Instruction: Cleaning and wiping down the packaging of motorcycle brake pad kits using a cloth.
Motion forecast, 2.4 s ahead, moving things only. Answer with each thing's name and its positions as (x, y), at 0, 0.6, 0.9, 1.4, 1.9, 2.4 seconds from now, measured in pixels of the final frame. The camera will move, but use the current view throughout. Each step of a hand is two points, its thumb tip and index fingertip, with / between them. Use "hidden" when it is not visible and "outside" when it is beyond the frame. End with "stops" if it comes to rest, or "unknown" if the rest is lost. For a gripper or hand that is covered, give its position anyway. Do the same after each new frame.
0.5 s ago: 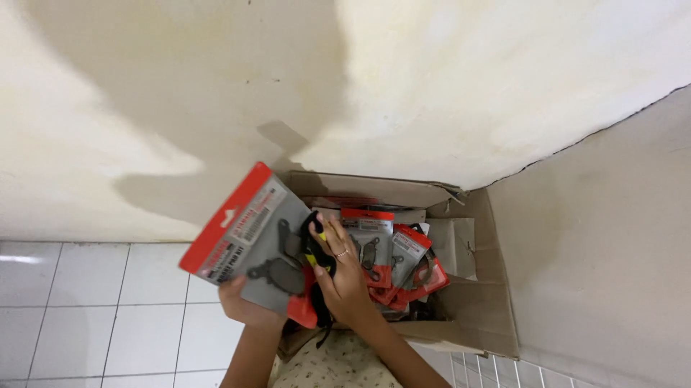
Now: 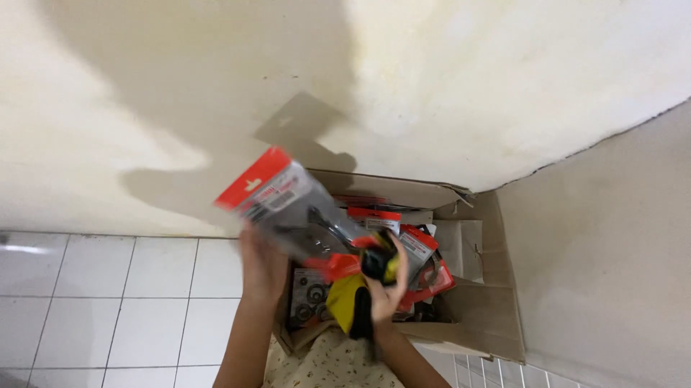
red and grey brake pad package with cardboard back: (294, 216) (277, 226) (260, 232) (302, 222) (286, 224) (273, 253)
yellow and black cloth: (362, 289) (313, 290) (339, 254) (333, 285) (308, 268) (311, 240)
left hand: (234, 227)/(262, 198) (246, 226)/(304, 193) (235, 233)/(287, 192) (259, 282)/(300, 237) (264, 281)/(290, 248) (236, 284)/(271, 242)
right hand: (359, 267)/(386, 233) (296, 311)/(294, 280) (327, 273)/(323, 241) (300, 298)/(301, 259) (279, 283)/(276, 242) (300, 254)/(292, 217)

